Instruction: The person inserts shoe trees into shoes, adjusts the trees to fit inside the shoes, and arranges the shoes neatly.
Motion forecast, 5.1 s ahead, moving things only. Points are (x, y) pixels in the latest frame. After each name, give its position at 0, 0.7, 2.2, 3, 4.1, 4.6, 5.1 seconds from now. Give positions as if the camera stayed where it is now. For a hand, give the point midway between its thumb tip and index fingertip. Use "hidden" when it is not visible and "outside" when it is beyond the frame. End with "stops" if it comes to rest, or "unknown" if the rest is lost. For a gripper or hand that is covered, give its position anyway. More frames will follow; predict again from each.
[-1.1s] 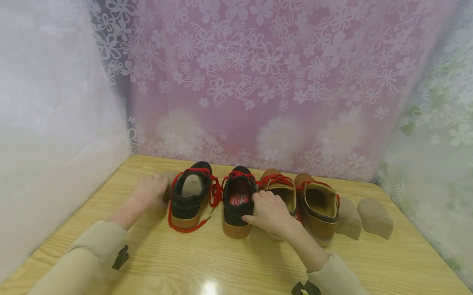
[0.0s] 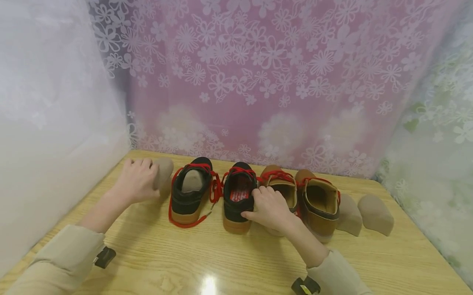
beige shoe tree insert: (163, 173) (168, 166) (197, 165) (214, 172) (230, 189) (237, 192) (240, 190)
left hand: (161, 181) (163, 175) (195, 172) (213, 179) (229, 192) (236, 196) (238, 193)

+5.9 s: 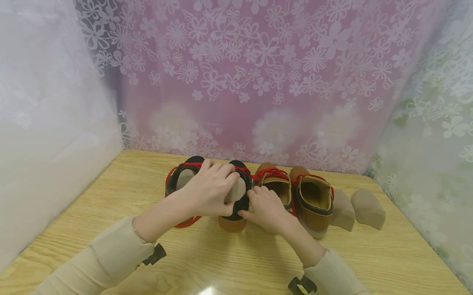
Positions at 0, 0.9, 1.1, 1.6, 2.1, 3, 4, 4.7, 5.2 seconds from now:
left hand: (238, 191) (241, 190) (241, 190) (240, 188) (242, 186) (245, 185) (249, 184) stops

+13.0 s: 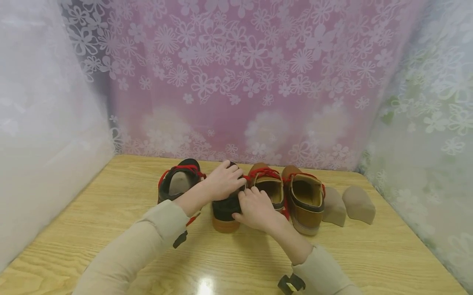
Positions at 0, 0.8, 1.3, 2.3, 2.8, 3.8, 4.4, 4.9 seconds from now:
left hand: (245, 184) (243, 181) (246, 186) (267, 214) (269, 215) (267, 212) stops
right hand: (243, 209) (244, 208) (253, 213) (297, 212) (325, 203) (332, 208) (331, 213) (332, 212)

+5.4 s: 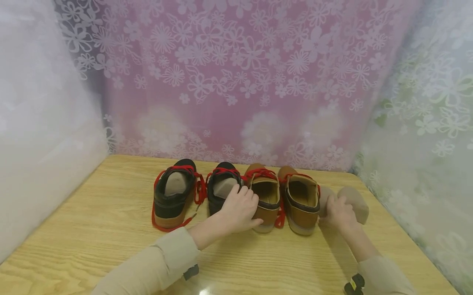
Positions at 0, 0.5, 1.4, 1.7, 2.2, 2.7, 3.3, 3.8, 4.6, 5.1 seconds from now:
beige shoe tree insert: (326, 200) (326, 200) (326, 200) (325, 199) (330, 197) (341, 188) (338, 179) (319, 179) (290, 198) (284, 195)
right hand: (329, 212) (332, 211) (332, 208) (332, 207) (341, 201) (352, 195) (349, 188) (333, 188) (307, 202) (298, 198)

